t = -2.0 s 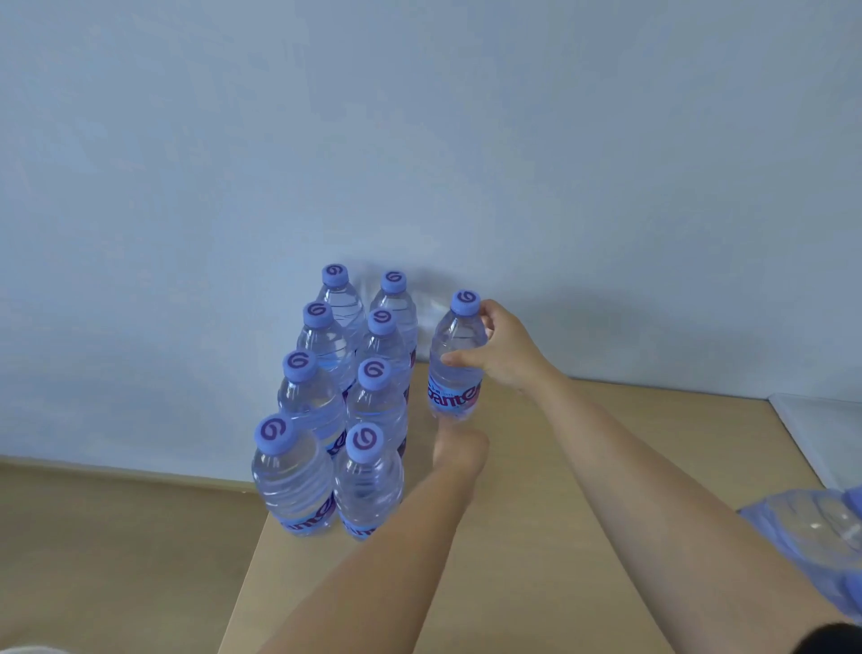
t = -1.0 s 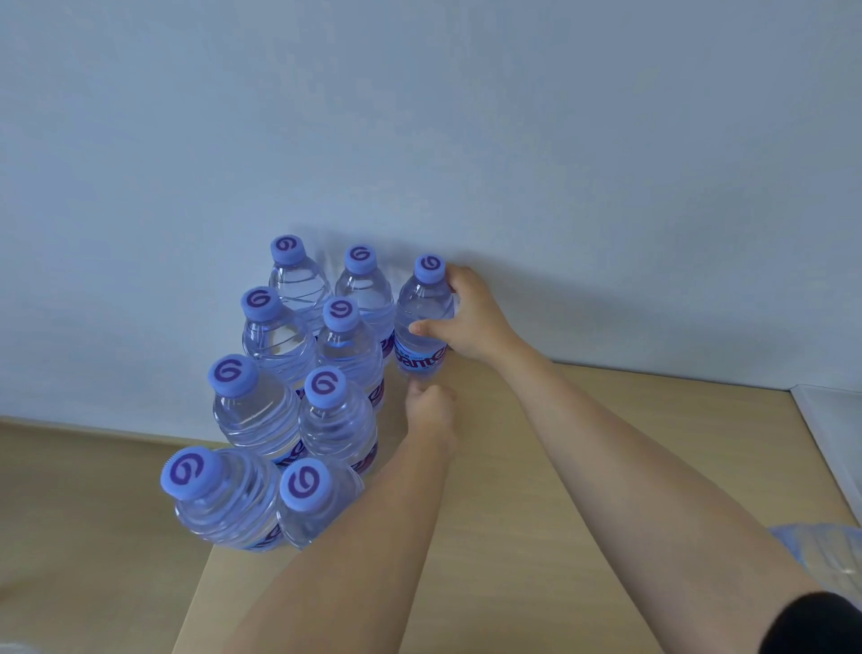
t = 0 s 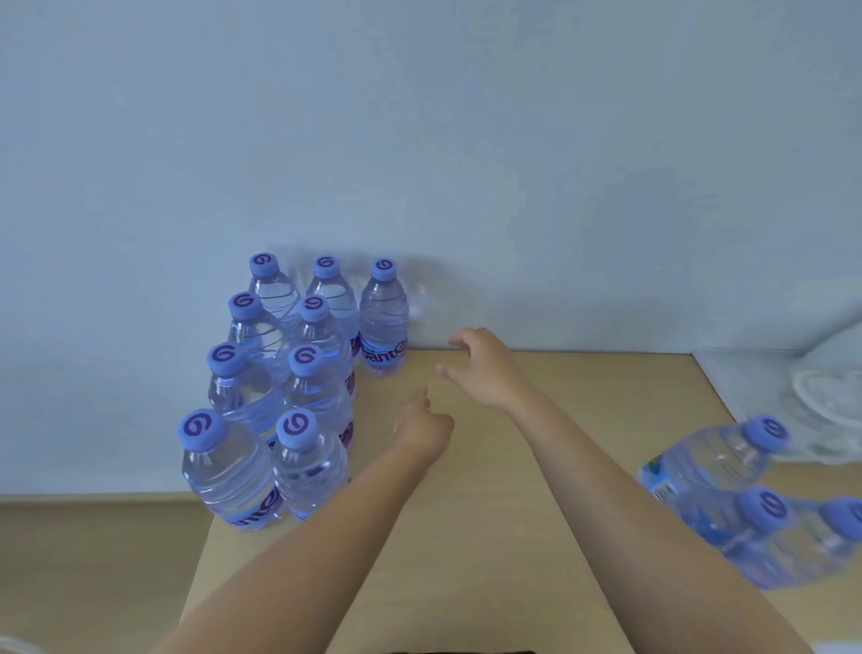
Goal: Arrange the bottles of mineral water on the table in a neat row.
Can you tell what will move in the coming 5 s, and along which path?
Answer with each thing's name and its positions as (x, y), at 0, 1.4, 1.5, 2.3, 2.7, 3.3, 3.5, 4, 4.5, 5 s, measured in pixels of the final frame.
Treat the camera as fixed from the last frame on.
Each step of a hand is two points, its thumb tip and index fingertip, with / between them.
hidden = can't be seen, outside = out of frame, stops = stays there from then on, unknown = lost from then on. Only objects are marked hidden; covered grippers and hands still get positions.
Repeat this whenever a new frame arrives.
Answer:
clear water bottle with blue cap: (707, 460) (685, 440) (681, 426) (507, 414) (460, 384) (441, 380) (434, 380) (422, 386) (414, 394) (410, 386)
left hand: (446, 422)/(421, 385) (629, 463)/(611, 415) (625, 468)/(604, 409) (496, 519)/(478, 463) (478, 488)/(415, 438) (424, 521)/(431, 441) (448, 516)/(426, 452) (450, 494)/(396, 434) (447, 485)/(404, 438) (437, 463)/(408, 427)
right hand: (436, 364)/(448, 339) (691, 421)/(736, 411) (685, 405)/(725, 392) (520, 380)/(538, 334) (420, 352)/(475, 323) (432, 353)/(427, 304) (415, 356)/(414, 314) (392, 345)/(421, 308) (384, 388)/(384, 338) (384, 381)/(389, 333)

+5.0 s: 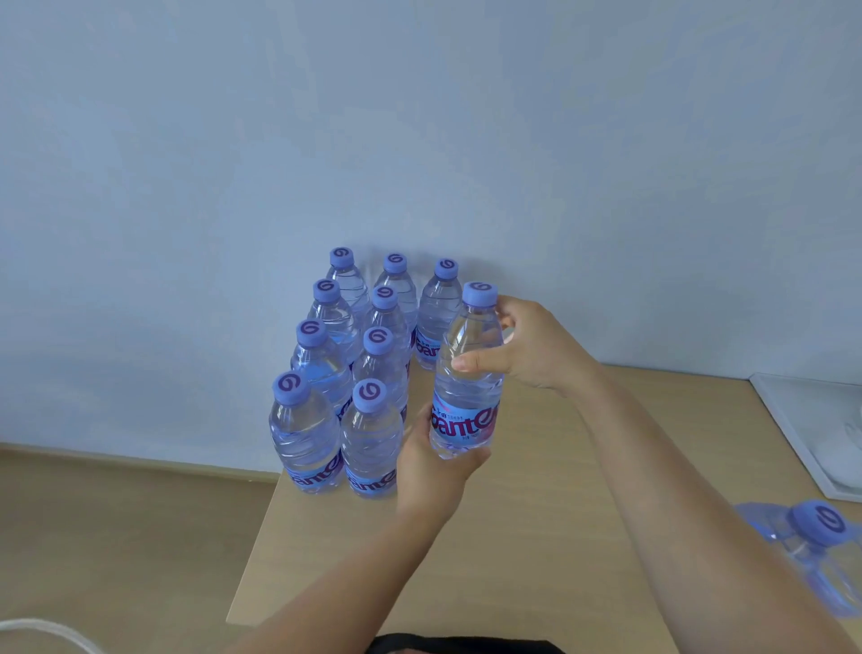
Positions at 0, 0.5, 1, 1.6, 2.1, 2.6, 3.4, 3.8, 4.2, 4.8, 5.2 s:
clear water bottle with blue cap: (470, 373) (451, 360) (442, 356) (437, 353) (437, 352) (437, 339) stops
clear water bottle with blue cap: (781, 533) (781, 533) (781, 533) (781, 533) (781, 533) (781, 533) (769, 560) (730, 536) (589, 473) (471, 450) (453, 418)
left hand: (490, 448)/(466, 411) (479, 438)/(440, 384) (480, 416)/(438, 390) (469, 414)/(431, 382) (474, 425)/(438, 392) (561, 491)/(531, 431) (677, 602)/(653, 512) (642, 606)/(602, 496) (561, 572)/(548, 518) (472, 552)/(470, 505) (453, 512)/(455, 495)
right hand: (451, 363)/(457, 322) (445, 359)/(447, 314) (434, 357)/(448, 322) (428, 351)/(446, 317) (431, 349)/(445, 316) (575, 389)/(591, 356) (745, 537)/(773, 513) (722, 494)/(751, 473) (596, 435)/(612, 407) (469, 417)/(477, 366) (440, 402)/(450, 351)

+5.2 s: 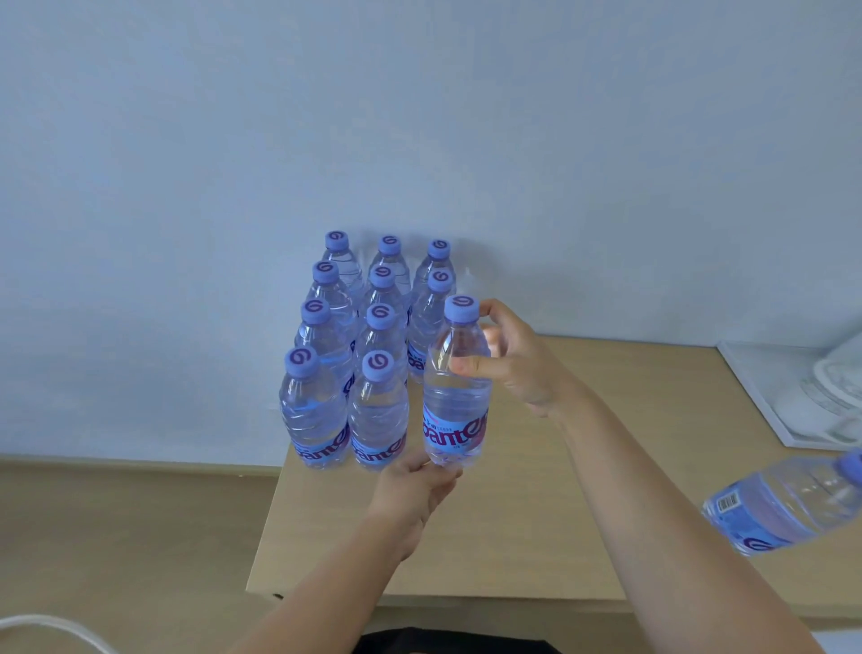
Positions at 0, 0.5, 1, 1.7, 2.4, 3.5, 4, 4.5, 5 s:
clear water bottle with blue cap: (457, 384) (447, 376) (435, 369) (436, 365) (435, 355) stops
clear water bottle with blue cap: (784, 503) (784, 503) (784, 503) (784, 503) (784, 503) (673, 442) (545, 419) (473, 416) (439, 412)
left hand: (458, 474)/(459, 458) (445, 454)/(449, 430) (450, 449)/(444, 433) (461, 446)/(435, 417) (556, 484)/(544, 457) (636, 533)/(580, 443) (552, 529)/(534, 474) (481, 514)/(467, 464) (453, 495)/(421, 440)
right hand: (446, 368)/(452, 322) (448, 360)/(449, 319) (436, 360)/(435, 322) (436, 361)/(434, 317) (631, 373)/(638, 351) (686, 415)/(701, 408) (564, 380)/(559, 357) (471, 416)/(480, 362) (423, 416)/(452, 373)

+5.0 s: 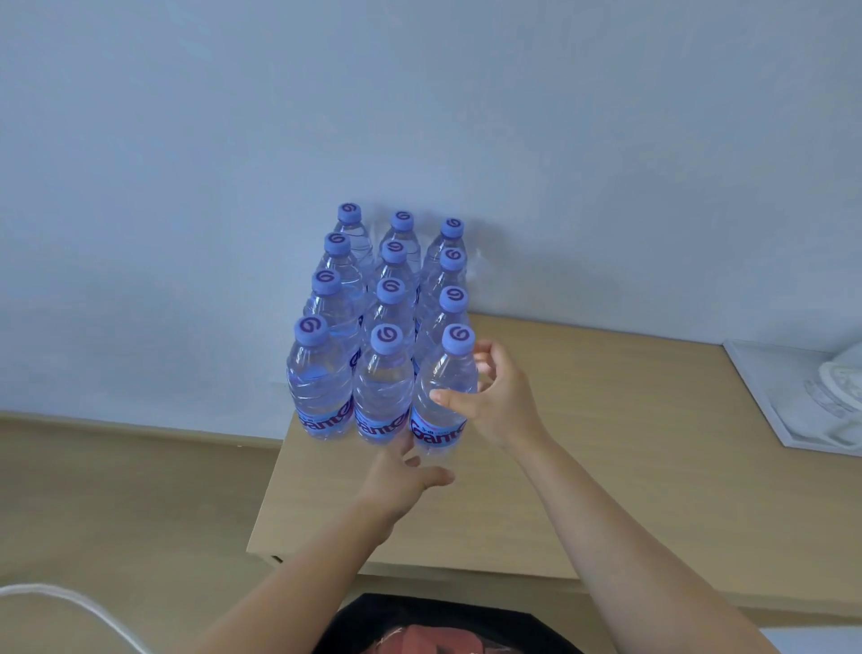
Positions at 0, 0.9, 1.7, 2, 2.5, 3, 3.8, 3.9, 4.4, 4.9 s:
left hand: (454, 471)/(424, 417) (345, 454)/(346, 444) (328, 375)/(293, 332) (325, 376)/(291, 334) (329, 380)/(296, 333) (271, 291)/(290, 299) (294, 275)/(306, 292) (301, 262)/(307, 278) (314, 240)/(332, 267) (338, 227)/(337, 248)
right hand: (429, 391)/(461, 351) (423, 403)/(461, 350) (424, 383)/(444, 345) (422, 383)/(444, 345) (420, 383)/(445, 347) (480, 312)/(470, 316) (479, 299)/(455, 312) (489, 285)/(466, 304) (471, 264)/(447, 279) (479, 250)/(471, 248)

